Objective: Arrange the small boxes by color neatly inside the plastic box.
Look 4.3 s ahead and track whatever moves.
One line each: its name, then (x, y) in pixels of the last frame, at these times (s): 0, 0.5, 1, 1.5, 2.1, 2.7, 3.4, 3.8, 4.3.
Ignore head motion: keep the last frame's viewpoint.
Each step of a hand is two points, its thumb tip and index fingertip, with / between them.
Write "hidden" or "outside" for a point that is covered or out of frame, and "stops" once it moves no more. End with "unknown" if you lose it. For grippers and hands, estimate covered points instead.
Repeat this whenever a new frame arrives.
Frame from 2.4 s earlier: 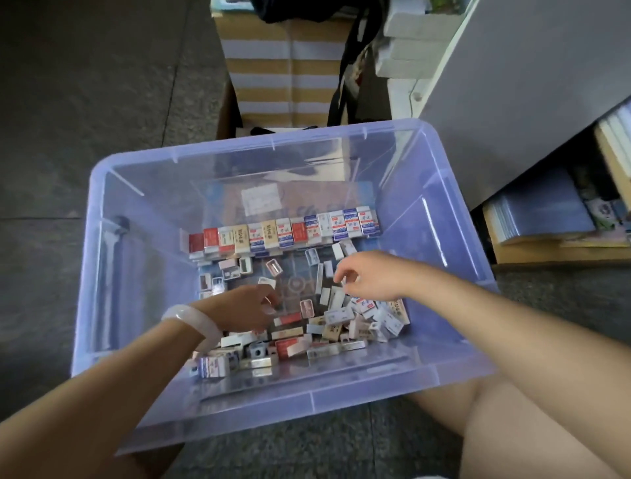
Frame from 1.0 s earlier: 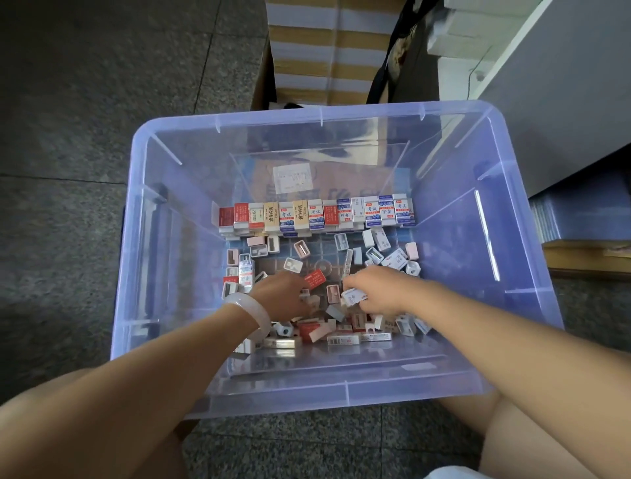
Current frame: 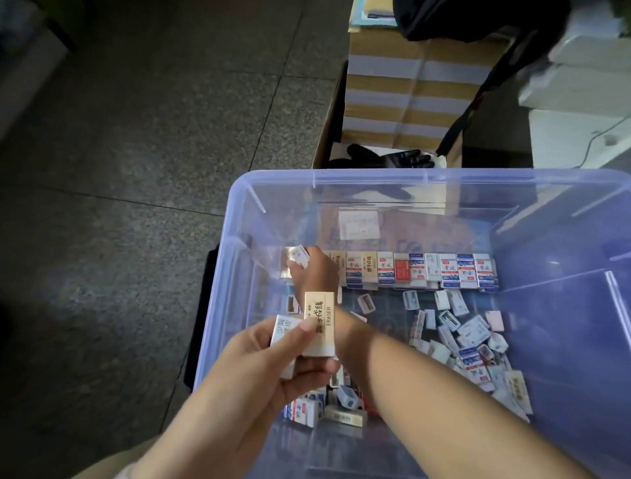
white eraser box: (299, 256) (318, 264) (306, 259) stops
white eraser box: (285, 341) (286, 334) (294, 311) (326, 265) (318, 267) (319, 261) stops
beige eraser box: (319, 323) (323, 315) (323, 296) (371, 260) (344, 262) (335, 264) stops
left hand: (320, 326)/(337, 331) (323, 318)/(340, 322) (319, 297)/(335, 296) (341, 259)/(339, 264) (329, 274)/(332, 278) (310, 283)/(317, 281) (345, 312)/(344, 324) (343, 343)/(350, 342) (348, 356)/(357, 350)
right hand: (293, 258)/(301, 254) (324, 264)/(324, 252) (329, 257)/(318, 259) (372, 263)/(360, 266) (345, 270)/(352, 259) (348, 280)/(344, 257) (449, 320)/(433, 316) (389, 332)/(371, 319) (389, 348)/(379, 339)

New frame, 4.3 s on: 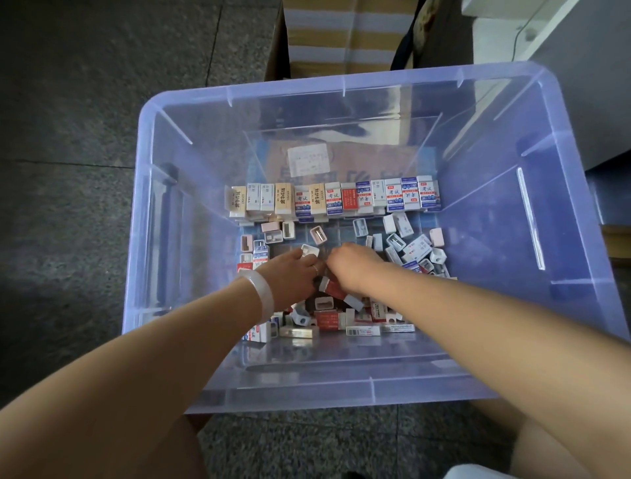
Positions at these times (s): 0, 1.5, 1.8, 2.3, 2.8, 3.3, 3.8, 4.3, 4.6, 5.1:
red eraser box: hidden hidden hidden hidden hidden (321, 205) (319, 201) (333, 187) (300, 191) (315, 190)
red eraser box: hidden hidden hidden hidden hidden hidden (302, 205) (281, 178) (261, 185) (292, 197)
red eraser box: hidden hidden hidden hidden hidden hidden (340, 201) (354, 190) (319, 188) (339, 182)
red and cream eraser box: hidden hidden hidden hidden hidden hidden hidden (265, 182) (245, 192) (284, 202)
left hand: (302, 283)/(313, 278) (306, 294)/(301, 288) (296, 289)/(300, 286) (297, 264)/(299, 271) (291, 255)/(304, 250) (312, 201)/(330, 217) (306, 210)/(316, 215) (284, 184)/(286, 188) (264, 190)/(267, 195) (305, 201)/(299, 208)
right hand: (341, 272)/(333, 267) (325, 326)/(320, 314) (328, 321)/(322, 314) (332, 316)/(334, 299) (328, 328)/(333, 311) (325, 220)/(318, 218) (321, 207)/(320, 205) (333, 193)/(334, 192) (304, 187)/(305, 197) (332, 180)/(337, 180)

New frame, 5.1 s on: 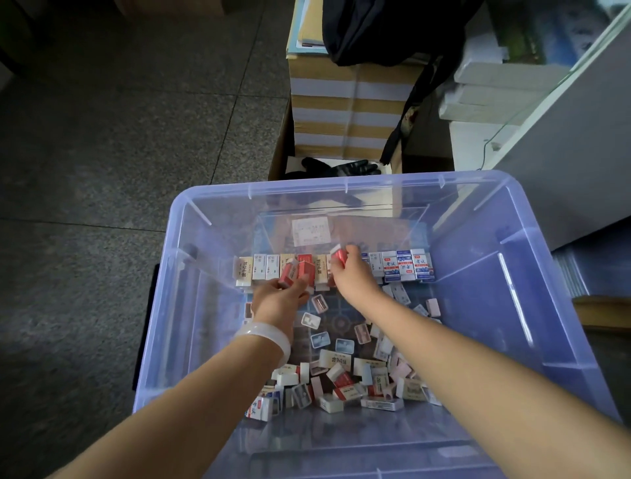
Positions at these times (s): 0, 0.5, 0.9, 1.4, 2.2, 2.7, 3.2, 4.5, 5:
red eraser box: (339, 256) (342, 266) (336, 270) stops
red and cream eraser box: (288, 274) (301, 270) (315, 276) (308, 270) (337, 268) (349, 265) stops
left hand: (308, 274)/(303, 280) (315, 270)/(311, 275) (328, 277)/(329, 280) (324, 266)/(321, 267) (342, 280)/(328, 269) (338, 293)/(345, 284) (345, 309)/(354, 259) (276, 322)/(276, 321) (287, 383)/(292, 372)
right hand: (333, 254)/(337, 253) (342, 260)/(346, 257) (338, 276)/(338, 271) (343, 259)/(339, 260) (365, 266)/(358, 258) (377, 262)/(380, 259) (375, 271)/(377, 265) (335, 376)/(339, 377) (356, 395)/(326, 366)

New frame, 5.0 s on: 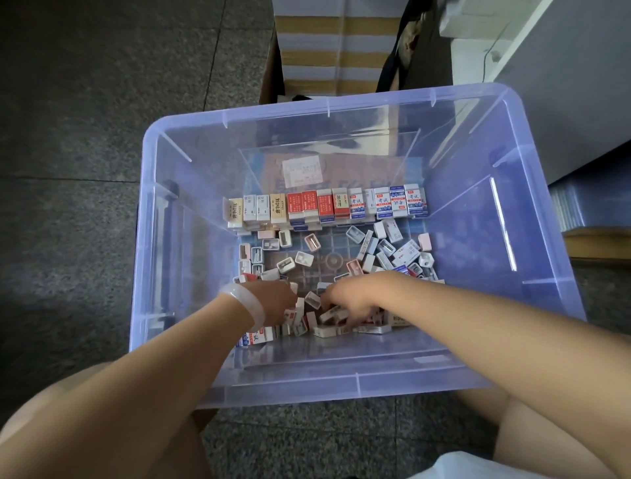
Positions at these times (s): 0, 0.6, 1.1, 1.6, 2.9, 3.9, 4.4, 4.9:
red eraser box: hidden (333, 248) (388, 195) (369, 198) stops
beige eraser box: hidden (353, 256) (402, 204) (397, 202) (383, 198) stops
blue and white eraser box: hidden (302, 323) (315, 265) (316, 257) (316, 224) (417, 195) stops
left hand: (283, 312)/(289, 304) (296, 321)/(302, 307) (313, 267)/(308, 267) (315, 260)/(310, 257) (323, 228)/(330, 227) (408, 200)/(410, 199) (412, 222)/(416, 219) (417, 208)/(412, 210)
right hand: (348, 321)/(320, 299) (334, 243)/(336, 254) (393, 197)/(390, 199) (405, 202)/(407, 199) (408, 205)/(407, 198) (414, 261)/(405, 234) (410, 249)/(408, 217) (412, 238)/(404, 211)

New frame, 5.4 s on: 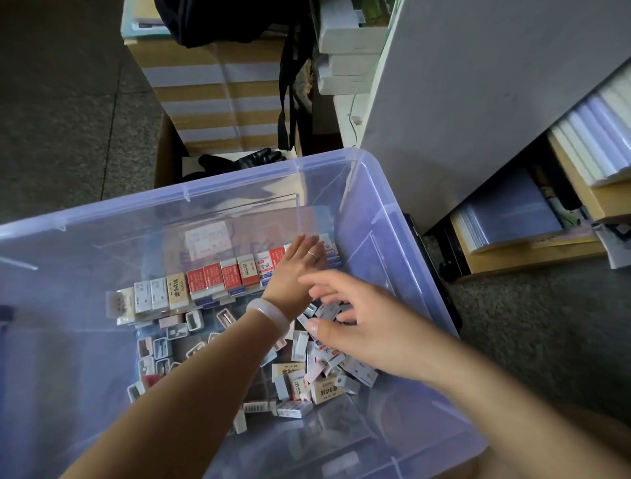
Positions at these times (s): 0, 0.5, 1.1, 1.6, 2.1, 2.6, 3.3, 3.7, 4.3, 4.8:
bunch of erasers with a red 2B box: hidden hidden hidden hidden hidden (314, 346) (310, 349) (210, 305) (86, 363) (40, 387)
beige eraser box: hidden (367, 352) (367, 352) hidden hidden hidden hidden (292, 281) (170, 273) (127, 290)
white eraser box: hidden (362, 372) (362, 372) (362, 372) hidden hidden (329, 348) (289, 301) (158, 288) (103, 304)
left hand: (315, 274)/(314, 268) (324, 364)/(320, 350) (313, 355)/(304, 341) (301, 365)/(303, 343) (321, 356)/(321, 336) (317, 353)/(315, 338) (314, 347)/(306, 351) (209, 303)/(199, 321) (87, 362)/(50, 410) (54, 385)/(21, 434)
right hand: (300, 320)/(288, 274) (311, 286)/(294, 261) (299, 288)/(281, 276) (359, 353)/(334, 344) (350, 348)/(334, 332) (349, 374)/(332, 341) (344, 343)/(320, 333) (290, 286)/(289, 270) (166, 279)/(172, 269) (119, 295)/(132, 288)

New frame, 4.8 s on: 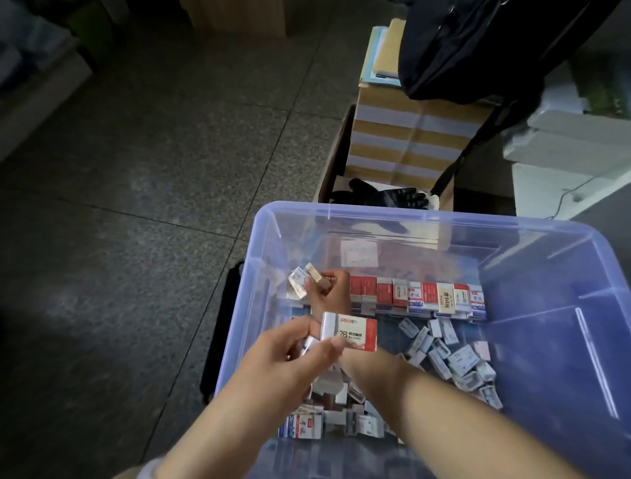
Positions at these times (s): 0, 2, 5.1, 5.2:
bunch of erasers with a red 2B box: (345, 334) (400, 343) (427, 345) (426, 344)
beige eraser box: (317, 276) hidden (292, 281) (292, 281)
left hand: (343, 336)/(342, 363) (404, 340)/(397, 355) (435, 342)/(421, 358) (439, 343)/(419, 366)

